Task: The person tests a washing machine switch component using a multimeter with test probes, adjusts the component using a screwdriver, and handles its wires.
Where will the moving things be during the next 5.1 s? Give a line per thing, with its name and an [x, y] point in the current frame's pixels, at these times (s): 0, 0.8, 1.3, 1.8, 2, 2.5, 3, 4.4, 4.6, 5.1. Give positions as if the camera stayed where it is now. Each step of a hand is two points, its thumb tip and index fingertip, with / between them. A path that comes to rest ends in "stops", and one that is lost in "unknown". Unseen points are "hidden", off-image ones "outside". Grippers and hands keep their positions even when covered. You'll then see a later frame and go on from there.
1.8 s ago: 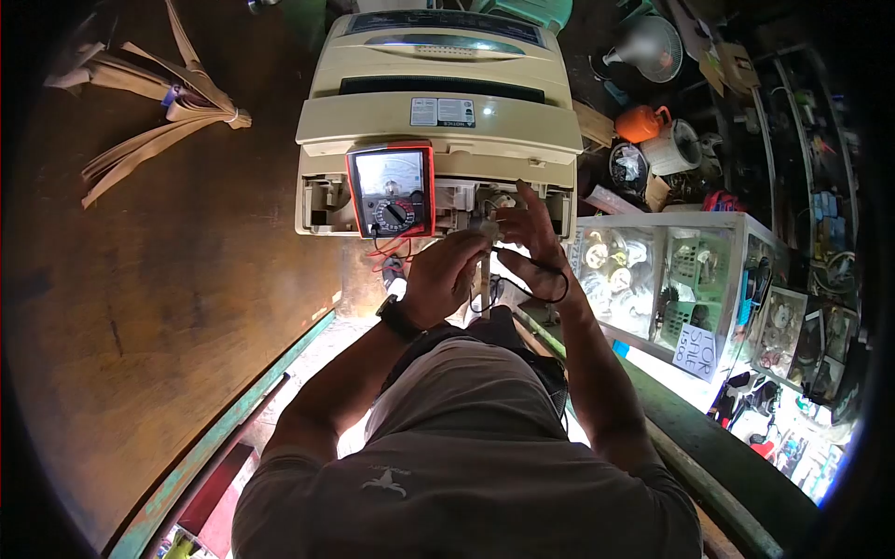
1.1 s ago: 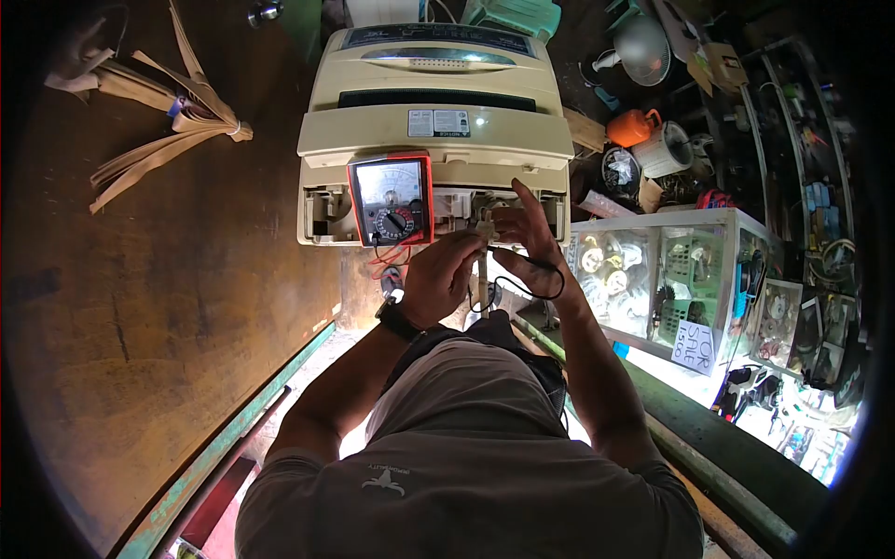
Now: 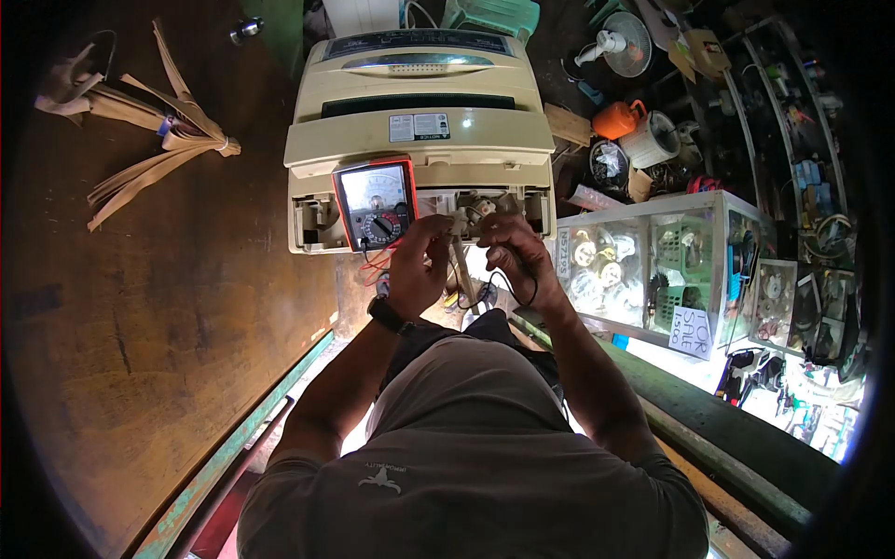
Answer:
white plastic switch with lever: [459, 232] [469, 261] [479, 231] [553, 235] [530, 260] [541, 275] [500, 261] [505, 171] [515, 177] [525, 175]
black test probe with lead: [503, 249] [467, 233] [426, 203] [394, 290] [389, 283] hidden hidden hidden hidden hidden
red test probe with lead: [375, 261] [387, 266] [363, 275] [344, 282] [343, 283] [342, 262] hidden hidden hidden hidden
thin switch wires with connectors: hidden hidden hidden [516, 228] [516, 228] [516, 228] [516, 228] [504, 228] [503, 226] [539, 232]
left hand: [442, 242]/[450, 223] [457, 278]/[466, 263] [430, 269]/[441, 237] [378, 318]/[395, 304] [373, 306]/[385, 295] [354, 293]/[366, 284] [388, 299]/[393, 296] [499, 165]/[508, 147] [506, 173]/[517, 159] [519, 165]/[527, 155]
right hand: [484, 255]/[486, 242] [491, 233]/[501, 205] [493, 239]/[490, 206] [579, 237]/[562, 212] [550, 262]/[538, 235] [552, 277]/[547, 248] [507, 270]/[515, 240] [505, 250]/[509, 238] [504, 249]/[509, 240] [549, 238]/[547, 232]

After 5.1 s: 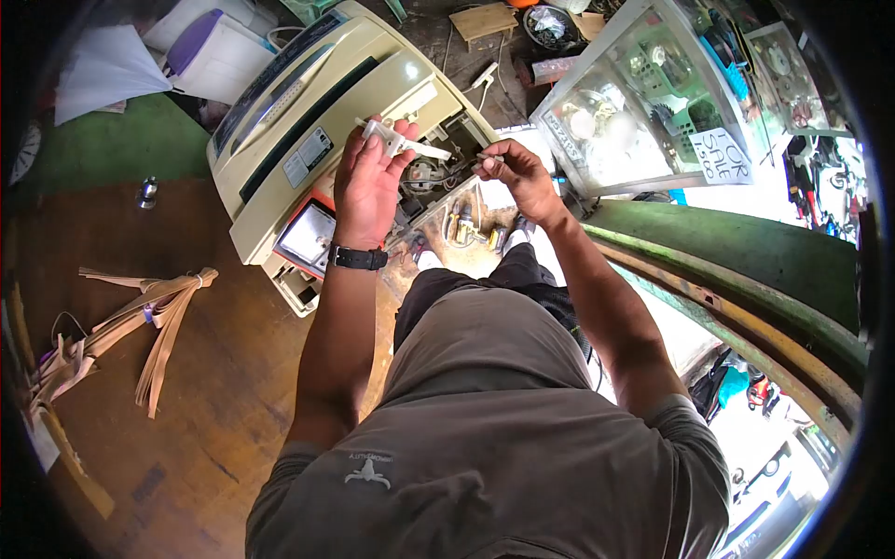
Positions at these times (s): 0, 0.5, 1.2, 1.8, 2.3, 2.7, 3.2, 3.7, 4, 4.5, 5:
white plastic switch with lever: [390, 138] [435, 134] [447, 152] stops
thin switch wires with connectors: [473, 162] [464, 160] [460, 170] [456, 167] [456, 168] [456, 169] [456, 169] [456, 168] [455, 170] [452, 167] [460, 169]
left hand: [373, 138]/[380, 117] [424, 129]/[428, 114] [441, 140]/[435, 138] [436, 135]/[434, 138] stops
right hand: [486, 162]/[483, 156] [470, 169]/[468, 159] [465, 179]/[462, 166] [462, 173]/[459, 163] [461, 173]/[460, 162] [462, 174]/[462, 163] [461, 172]/[460, 162] [460, 173]/[460, 163] [458, 172]/[460, 164] [458, 171]/[460, 159] [480, 167]/[471, 158]

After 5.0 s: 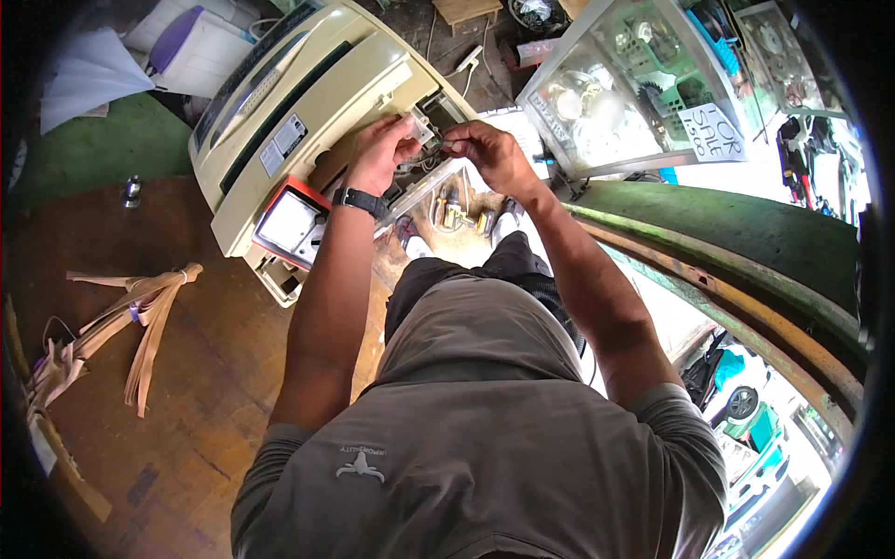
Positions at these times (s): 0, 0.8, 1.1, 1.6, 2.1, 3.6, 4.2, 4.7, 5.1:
left hand: [409, 118]/[410, 120] [410, 118]/[411, 118] [411, 119]/[411, 118] [413, 121]/[412, 119] [414, 121]/[413, 120] [410, 145]/[404, 133] stops
right hand: [457, 146]/[447, 137] [443, 151]/[440, 141] [444, 151]/[441, 142] [441, 149]/[441, 142] [440, 146]/[443, 137] [434, 156]/[433, 127] [433, 156]/[435, 129] [445, 158]/[441, 129] [651, 88]/[657, 70]

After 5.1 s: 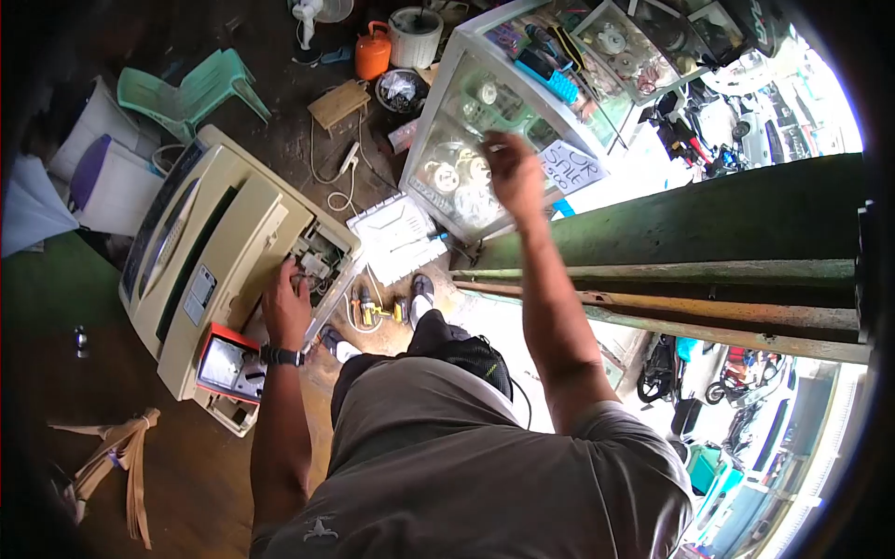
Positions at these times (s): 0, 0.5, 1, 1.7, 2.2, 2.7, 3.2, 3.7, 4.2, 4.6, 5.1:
blue and black screwdriver: [573, 81] [582, 83] [586, 87] [581, 77] [552, 107] [482, 180] [408, 206] [386, 215] [334, 214] [337, 222] [339, 193]
left hand: [303, 280]/[293, 262] [481, 54]/[493, 38] [505, 41]/[522, 42] [483, 24]/[486, 19] [359, 301]/[370, 312] [331, 301]/[331, 294] [328, 298]/[325, 285] [323, 295]/[322, 284] [317, 260]/[307, 241] [314, 261]/[307, 243] [320, 264]/[315, 253]
right hand: [489, 158]/[491, 138] [607, 122]/[610, 113] [642, 134]/[641, 125] [610, 118]/[612, 112] [636, 115]/[630, 103] [382, 244]/[385, 240] [336, 282]/[337, 274] [327, 284]/[324, 275] [319, 257]/[309, 256] [325, 257]/[308, 255] [313, 255]/[314, 251]

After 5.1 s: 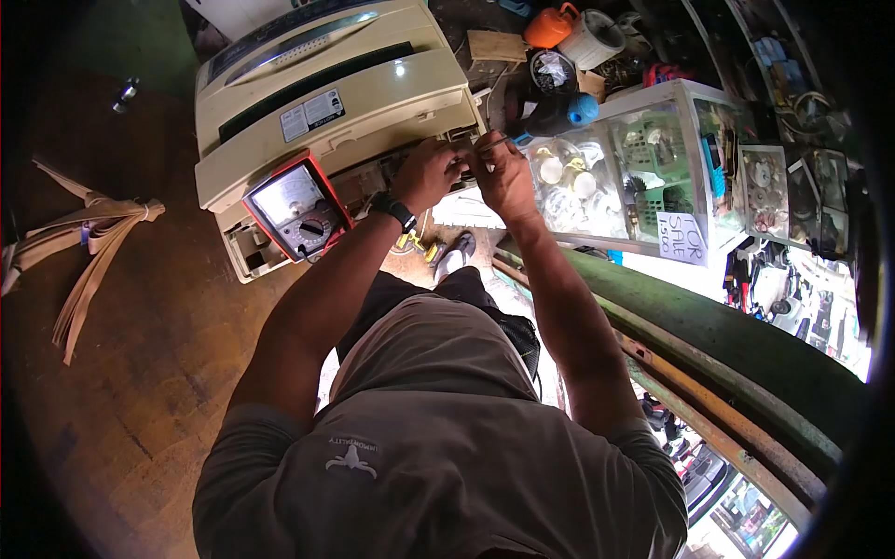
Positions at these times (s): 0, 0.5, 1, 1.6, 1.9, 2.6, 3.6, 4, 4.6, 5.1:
blue and black screwdriver: [538, 126] [523, 113] [515, 113] [550, 146] [541, 158] [519, 130] [520, 112] [522, 110] [532, 112] [521, 111]
left hand: [462, 169]/[465, 156] [467, 161]/[470, 156] [447, 159]/[463, 156] [438, 170]/[433, 165] [441, 172]/[433, 168] [437, 172]/[434, 167] [437, 168]/[440, 156] [431, 161]/[438, 156] [438, 148]/[437, 158] [422, 153]/[442, 133]
right hand: [469, 157]/[474, 154] [470, 152]/[478, 139] [500, 145]/[543, 67] [516, 165]/[572, 114] [535, 172]/[569, 131] [525, 128]/[534, 87] [525, 101]/[530, 62] [516, 91]/[535, 55] [518, 124]/[529, 62] [509, 120]/[532, 50]

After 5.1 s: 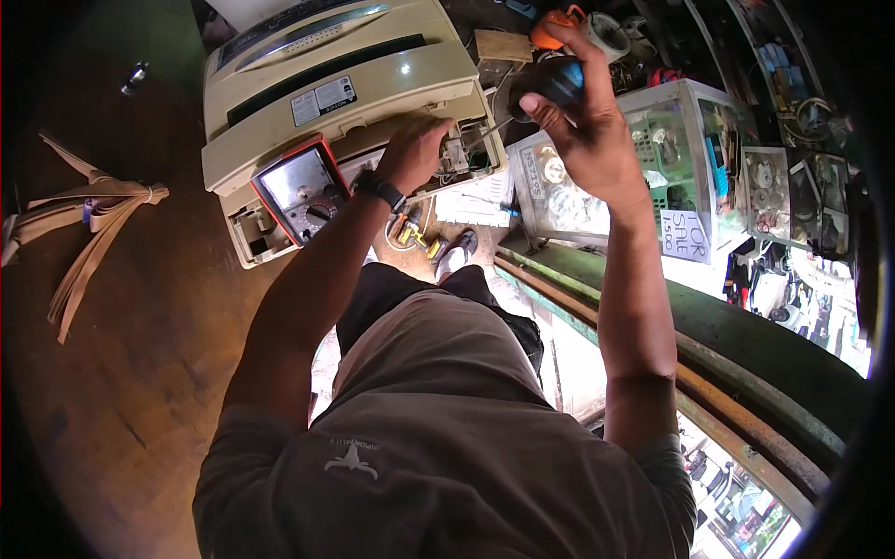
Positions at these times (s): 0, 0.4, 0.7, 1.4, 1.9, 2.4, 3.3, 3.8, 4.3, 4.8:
blue and black screwdriver: [537, 95] [543, 99] [579, 91] [574, 108] [567, 116] [539, 104] [513, 104] [487, 129] [550, 114] [569, 125]
left hand: [432, 141]/[452, 123] [436, 145]/[456, 131] [444, 138]/[445, 129] [451, 160]/[456, 146] [452, 170]/[455, 161] [446, 164]/[450, 155] [450, 157]/[451, 148] [446, 157]/[448, 143] [432, 151]/[442, 127] [442, 163]/[450, 120]
right hand: [525, 103]/[548, 38] [542, 118]/[543, 52] [574, 97]/[605, 28] [586, 109]/[627, 34] [574, 138]/[595, 60] [527, 126]/[557, 52] [507, 128]/[500, 59] [490, 147]/[480, 94] [544, 134]/[563, 72] [560, 147]/[585, 86]

